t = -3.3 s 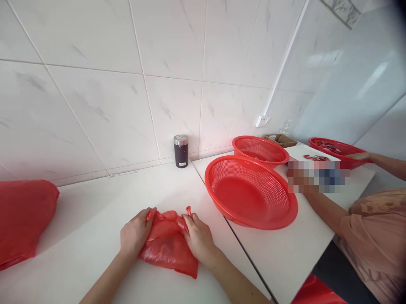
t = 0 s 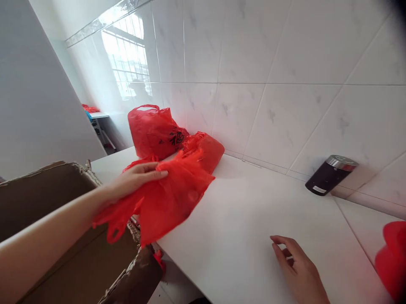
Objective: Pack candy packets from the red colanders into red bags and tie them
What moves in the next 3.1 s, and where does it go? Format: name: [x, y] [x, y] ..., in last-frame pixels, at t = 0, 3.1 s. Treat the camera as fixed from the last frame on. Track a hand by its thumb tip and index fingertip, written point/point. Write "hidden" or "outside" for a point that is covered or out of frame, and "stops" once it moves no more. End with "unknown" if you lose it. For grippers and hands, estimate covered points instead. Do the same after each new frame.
small filled red bag: [170, 196] [187, 206]
large cardboard box: [70, 241] [83, 222]
left hand: [164, 167]/[169, 170] [90, 152]/[84, 146]
right hand: [274, 245]/[272, 241] [134, 280]/[145, 269]

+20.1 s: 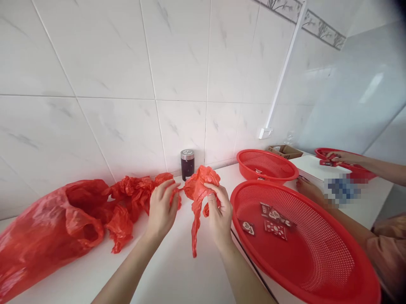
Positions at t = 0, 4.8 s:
handful of candy packets: [273, 222] [245, 199]
right hand: [211, 193]/[205, 185] [235, 204]/[234, 199]

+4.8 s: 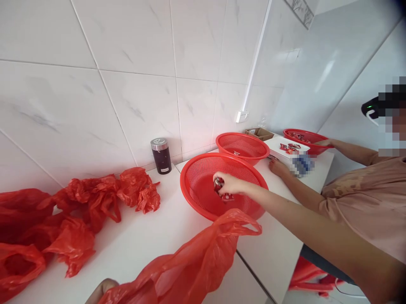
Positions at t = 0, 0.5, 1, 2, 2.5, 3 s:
thin red plastic bag: hidden [147, 300] [146, 279] [145, 276] [131, 269] [110, 255]
handful of candy packets: [223, 188] [166, 277] [159, 280] [153, 283] [145, 266] [113, 274]
right hand: [214, 194]/[213, 189] outside/[155, 295] [162, 284]/[151, 270] [155, 261]/[158, 250] [181, 241]/[180, 238] [177, 199]/[166, 193]

